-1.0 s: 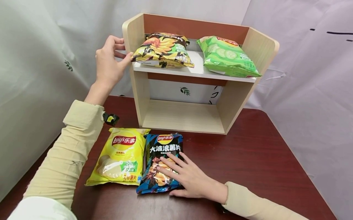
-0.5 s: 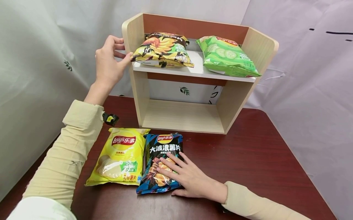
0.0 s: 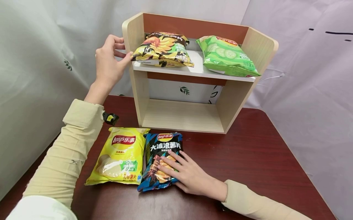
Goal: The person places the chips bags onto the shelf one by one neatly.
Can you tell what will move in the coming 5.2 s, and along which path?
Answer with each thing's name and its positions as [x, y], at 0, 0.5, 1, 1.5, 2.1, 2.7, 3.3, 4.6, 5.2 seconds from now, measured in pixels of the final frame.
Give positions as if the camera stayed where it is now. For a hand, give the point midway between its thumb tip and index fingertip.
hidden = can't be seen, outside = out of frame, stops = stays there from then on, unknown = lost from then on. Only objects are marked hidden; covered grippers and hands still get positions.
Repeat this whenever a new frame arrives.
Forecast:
blue and black chips bag: [162, 161] [163, 157] [164, 152] [165, 144] [165, 127] [165, 119] [166, 114] [164, 112] [163, 111]
right hand: [163, 178] [166, 167] [170, 155] [174, 146] [173, 130] [170, 120] [170, 114] [166, 117] [163, 120]

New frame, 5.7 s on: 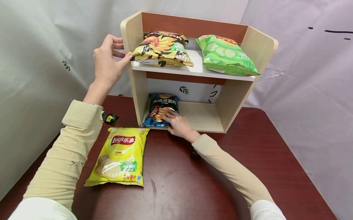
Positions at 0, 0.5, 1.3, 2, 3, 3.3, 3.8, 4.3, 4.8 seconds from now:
yellow Lay's chips bag: [120, 157] [120, 157] [120, 157] [120, 157] [128, 161] [131, 163] stops
right hand: [161, 121] [160, 121] [151, 124] [130, 150] [135, 176] [140, 177] [138, 174] [136, 168] [139, 164]

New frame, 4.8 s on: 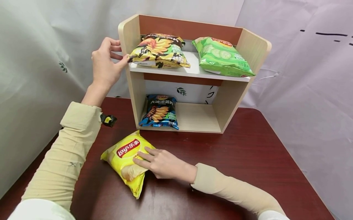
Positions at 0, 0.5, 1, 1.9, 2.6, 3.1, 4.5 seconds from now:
yellow Lay's chips bag: [131, 162] [135, 163] [142, 162] [168, 132] [193, 112] [200, 113] [201, 115]
right hand: [137, 165] [142, 164] [151, 161] [182, 134] [202, 115] [207, 114] [203, 122]

